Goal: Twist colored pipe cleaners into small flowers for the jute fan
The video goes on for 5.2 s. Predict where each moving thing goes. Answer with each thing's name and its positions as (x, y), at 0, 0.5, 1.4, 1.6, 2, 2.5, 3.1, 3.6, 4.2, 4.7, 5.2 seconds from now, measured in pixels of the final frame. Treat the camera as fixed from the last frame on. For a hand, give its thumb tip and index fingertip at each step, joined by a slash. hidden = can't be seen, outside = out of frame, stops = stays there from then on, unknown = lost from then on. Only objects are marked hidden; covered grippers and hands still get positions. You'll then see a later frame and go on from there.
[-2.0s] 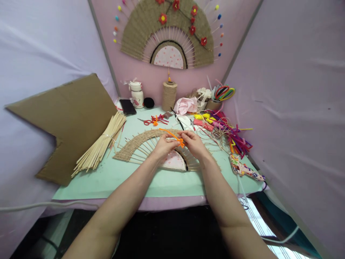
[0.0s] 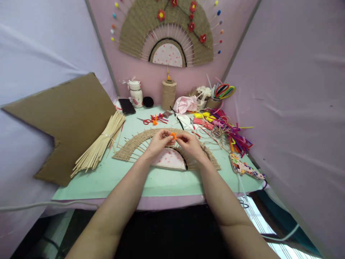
orange pipe cleaner flower: (174, 136) (173, 139) (179, 145) (180, 142) (182, 141) (178, 137) (176, 141) (175, 139) (175, 138) (178, 137) (177, 140)
left hand: (175, 136)/(171, 135) (174, 140)/(172, 141) (178, 144)/(177, 144) (179, 142)/(177, 141) (179, 143)/(178, 139) (177, 139)/(176, 137) (177, 145)/(177, 145) (173, 142)/(174, 142) (175, 142)/(175, 141) (172, 142)/(175, 142) (176, 145)/(176, 147)

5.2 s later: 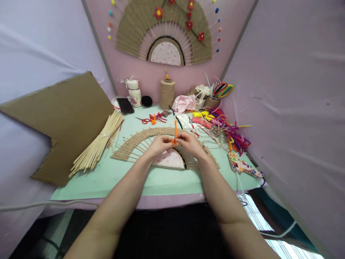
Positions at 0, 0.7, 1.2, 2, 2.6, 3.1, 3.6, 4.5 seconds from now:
left hand: (174, 145)/(174, 146) (174, 141)/(174, 141) (170, 138)/(173, 137) (175, 142)/(174, 142) (173, 137)/(175, 135) (172, 138)/(175, 136) (172, 138)/(175, 137) (172, 134)/(170, 135)
right hand: (175, 139)/(175, 140) (177, 135)/(175, 135) (174, 139)/(175, 140) (178, 139)/(174, 135) (176, 137)/(175, 136) (176, 136)/(176, 134) (177, 136)/(178, 134) (173, 134)/(174, 139)

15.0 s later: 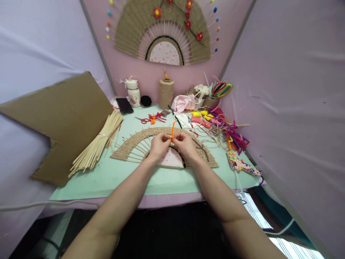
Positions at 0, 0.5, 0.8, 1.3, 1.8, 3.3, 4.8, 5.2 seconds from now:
left hand: (170, 140)/(170, 139) (170, 138)/(170, 135) (170, 138)/(171, 138) (171, 139)/(171, 138) (171, 138)/(171, 138) (170, 138)/(168, 132) (172, 136)/(173, 136) (175, 137)/(175, 136)

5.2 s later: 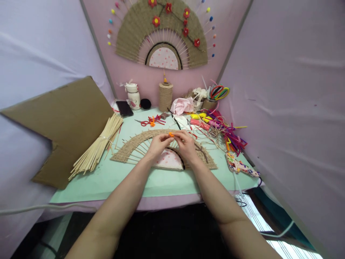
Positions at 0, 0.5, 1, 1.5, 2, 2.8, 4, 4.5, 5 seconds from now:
orange pipe cleaner flower: (171, 135) (168, 135) (167, 134) (172, 136) (171, 136) (174, 137) (171, 136) (152, 130) (153, 131)
left hand: (174, 139)/(174, 138) (168, 135)/(168, 134) (167, 134)/(164, 134) (172, 139)/(172, 137) (173, 138)/(172, 137) (174, 139)/(173, 137) (170, 137)/(170, 136) (154, 130)/(152, 130) (154, 131)/(153, 132)
right hand: (175, 137)/(171, 136) (172, 138)/(172, 136) (175, 138)/(176, 139) (173, 138)/(173, 139) (173, 137)/(173, 139) (177, 133)/(176, 137) (176, 134)/(175, 137) (178, 117)/(177, 118) (167, 121)/(166, 122)

